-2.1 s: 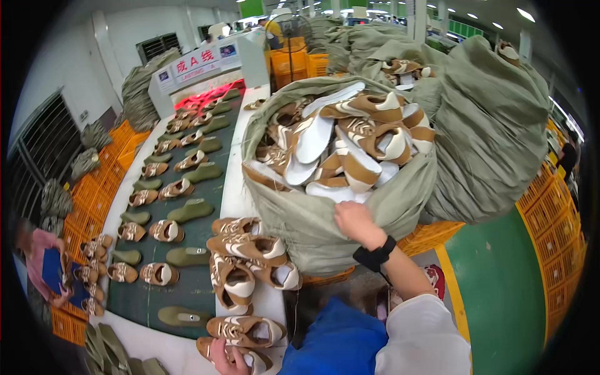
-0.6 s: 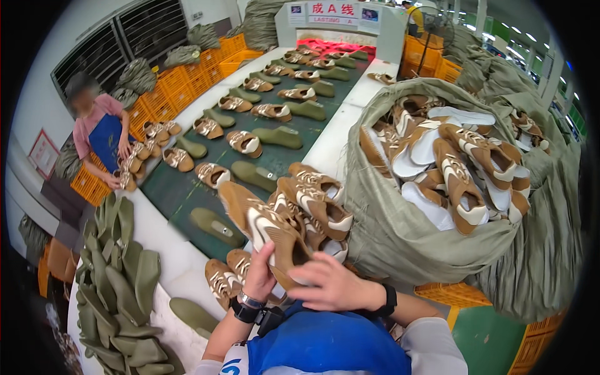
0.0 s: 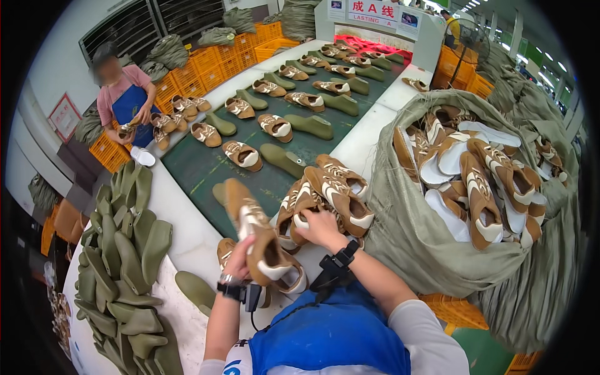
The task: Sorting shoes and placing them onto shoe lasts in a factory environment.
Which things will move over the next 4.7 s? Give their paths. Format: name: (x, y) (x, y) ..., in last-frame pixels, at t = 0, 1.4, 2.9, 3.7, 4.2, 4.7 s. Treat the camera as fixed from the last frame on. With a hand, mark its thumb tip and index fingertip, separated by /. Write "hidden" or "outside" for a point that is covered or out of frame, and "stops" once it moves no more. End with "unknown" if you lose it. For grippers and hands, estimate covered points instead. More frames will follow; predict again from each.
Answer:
brown shoe upper with white stripes: (258, 236) (278, 260) (328, 214) stops
brown shoe upper with white stripes: (480, 199) (480, 199) (472, 193) (337, 168) (347, 183) (347, 183)
brown shoe upper with white stripes: (504, 172) (504, 172) (504, 172) (504, 172) (504, 172) (487, 165)
left hand: (252, 236)/(261, 234) (265, 270)/(254, 253) (303, 275)/(307, 255) (327, 263)/(335, 235) (319, 264)/(326, 238) (315, 250)/(322, 223)
right hand: (300, 229)/(306, 219) (364, 222)/(363, 210) (492, 216)/(504, 209) (377, 220)/(384, 192) (477, 195)/(487, 179) (482, 217)/(500, 202)

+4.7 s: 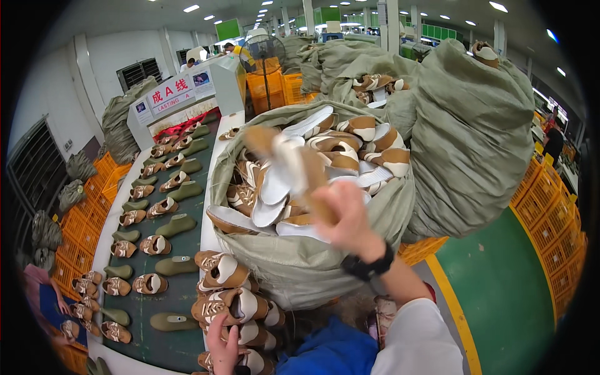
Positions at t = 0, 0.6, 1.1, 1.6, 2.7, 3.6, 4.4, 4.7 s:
brown shoe upper with white stripes: (295, 171) (186, 359) (146, 372) (119, 362) (119, 362) hidden hidden hidden
brown shoe upper with white stripes: hidden (206, 336) (211, 364) (213, 362) (153, 325) (155, 309) stops
brown shoe upper with white stripes: (390, 160) (390, 160) (390, 160) (390, 160) (390, 160) (390, 160) (385, 155) (390, 147)
left hand: (236, 333)/(222, 312) (199, 371)/(197, 364) outside outside outside outside (213, 351)/(206, 344) (223, 328)/(219, 319)
right hand: (319, 216)/(319, 195) outside (239, 361)/(230, 359) (236, 363)/(228, 360) (169, 329)/(165, 325) (284, 226)/(285, 212) (387, 164)/(401, 137) (397, 157)/(406, 132)

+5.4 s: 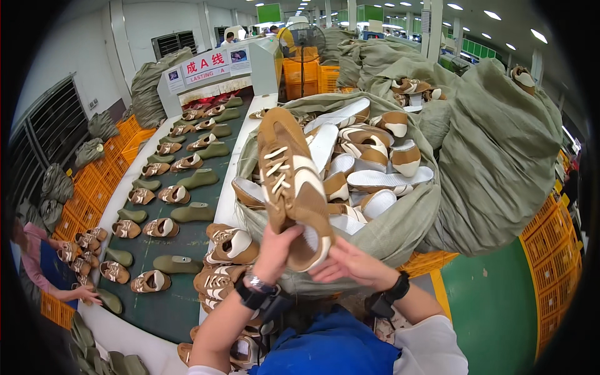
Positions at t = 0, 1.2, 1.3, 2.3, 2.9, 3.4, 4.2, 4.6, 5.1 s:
brown shoe upper with white stripes: (295, 186) (283, 228) (272, 225) (230, 222) (185, 252) (185, 257) (141, 350) (140, 353) (106, 358)
brown shoe upper with white stripes: (405, 157) (392, 161) (380, 172) (203, 237) (165, 278) (166, 276) (121, 355) (136, 362) (96, 355)
brown shoe upper with white stripes: (390, 123) (390, 123) (390, 123) (390, 123) (388, 101) (286, 155) (107, 365) (84, 364) (67, 339)
left hand: (301, 229)/(296, 209) (267, 273)/(250, 237) (259, 267)/(239, 234) (208, 270)/(193, 251) (179, 302)/(165, 290) (180, 306)/(160, 289) outside/(129, 364) (140, 367)/(132, 351) (90, 349)/(80, 340)
right hand: (337, 238)/(321, 232) (383, 162)/(397, 151) (352, 208)/(356, 174) (357, 148)/(350, 138) (394, 102)/(386, 103) (318, 222)/(319, 210) (199, 367)/(182, 361) (163, 367)/(143, 360) (220, 333)/(213, 328)

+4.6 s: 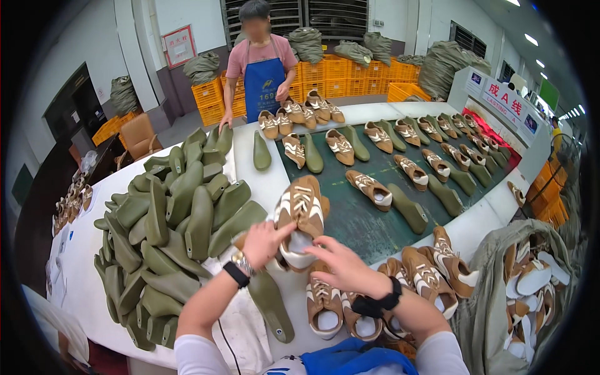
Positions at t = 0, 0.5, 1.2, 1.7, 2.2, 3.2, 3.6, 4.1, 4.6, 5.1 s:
brown shoe upper with white stripes: (287, 225) (228, 174) (251, 178) stops
brown shoe upper with white stripes: (279, 230) (225, 164) stops
brown shoe upper with white stripes: (303, 217) (230, 134) (228, 140) (228, 140) (228, 140) hidden hidden hidden hidden hidden
brown shoe upper with white stripes: (324, 305) (324, 305) (324, 305) (324, 305) (324, 305) (324, 305) (322, 297) (341, 195) (339, 195) (344, 192)
olive green shoe last: (270, 305) (270, 305) (270, 305) (266, 295) (301, 265) (365, 221) (371, 217) stops
left hand: (275, 235)/(293, 222) (227, 157)/(228, 143) (255, 289)/(247, 267) (268, 316)/(261, 307) (277, 308)/(279, 293) (294, 328)/(294, 320) (294, 320)/(290, 306) (271, 309)/(259, 295) (276, 313)/(262, 300) (278, 312)/(271, 299)
right hand: (318, 275)/(311, 251) (383, 305)/(382, 295) (361, 316)/(359, 307) (276, 337)/(282, 307) (321, 264)/(319, 271) (369, 246)/(369, 243) (328, 334)/(323, 323) (346, 213)/(348, 209) (348, 215)/(347, 204) (272, 305)/(264, 299)

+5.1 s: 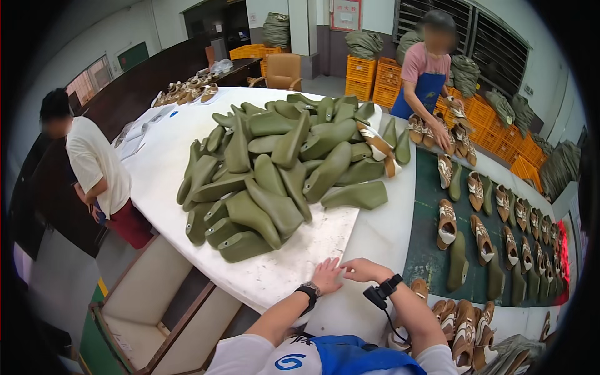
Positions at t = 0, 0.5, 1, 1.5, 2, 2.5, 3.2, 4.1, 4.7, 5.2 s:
olive green shoe last: (277, 208) (271, 206) (332, 244) (374, 282) (374, 276) stops
olive green shoe last: (253, 217) (251, 217) (290, 221) (352, 273) stops
olive green shoe last: (327, 172) (327, 172) (327, 172) (327, 172) (330, 167) (339, 180) (353, 208) (375, 200) (373, 209) (373, 209)
olive green shoe last: (356, 196) (356, 196) (356, 196) (356, 196) (354, 195) (354, 207) (408, 232) (414, 220) (393, 214) (393, 214)
olive green shoe last: (247, 247) (247, 247) (247, 247) (247, 247) (247, 247) (247, 247) (247, 247) (247, 247) (247, 247) (293, 264)
olive green shoe last: (225, 231) (225, 231) (225, 231) (225, 231) (225, 231) (225, 231) (225, 231) (225, 231) (245, 221) (281, 251)
left hand: (339, 283)/(340, 269) (252, 231)/(260, 213) (291, 233)/(286, 208) (354, 271)/(353, 263) (314, 191)/(311, 172) (322, 200)/(317, 188) (349, 220)/(339, 212) (377, 224)/(373, 208) (238, 234)/(232, 219) (271, 270)/(262, 264)
right hand: (343, 274)/(339, 266) (296, 216)/(296, 217) (361, 261)/(355, 260) (373, 311)/(382, 304) (366, 222)/(366, 199) (339, 213)/(347, 200) (410, 247)/(417, 238) (417, 224)/(427, 221) (359, 248)/(361, 236) (276, 279)/(291, 258)

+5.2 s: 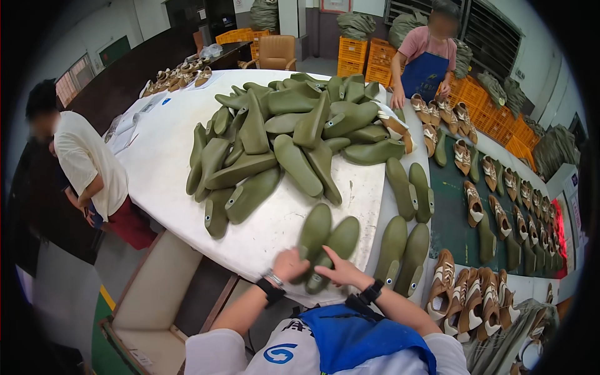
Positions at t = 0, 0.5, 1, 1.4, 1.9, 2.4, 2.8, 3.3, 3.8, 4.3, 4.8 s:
olive green shoe last: (390, 251) (390, 251) (390, 251) (390, 251) (390, 251) (390, 251) (390, 251) (390, 251) (404, 254) (443, 216) (457, 225)
olive green shoe last: (336, 251) (371, 244) stops
olive green shoe last: (312, 238) (350, 237) stops
olive green shoe last: (252, 194) (252, 194) (274, 209) (328, 232) stops
olive green shoe last: (253, 126) (253, 126) (253, 126) (253, 126) (253, 126) (293, 225) (300, 234) (312, 240) stops
olive green shoe last: (297, 165) (297, 165) (297, 165) (297, 165) (297, 165) (297, 165) (297, 165) (294, 174) (287, 178) (316, 183) (316, 183)
left hand: (307, 261)/(294, 255) (328, 240)/(320, 224) (269, 231)/(259, 227) (326, 255)/(312, 244) (247, 214)/(231, 198) (297, 233)/(278, 215) (302, 235)/(291, 222) (312, 185)/(280, 170) (286, 176)/(292, 179) (427, 242)/(422, 218) (394, 279)/(395, 256)
right hand: (320, 270)/(329, 245) (372, 258)/(382, 240) (387, 271)/(397, 255) (387, 267)/(397, 253) (399, 271)/(408, 263) (398, 269)/(404, 267) (397, 268)/(403, 266) (398, 270)/(403, 269) (396, 262)/(405, 255) (457, 227)/(445, 224) (454, 238)/(461, 234)

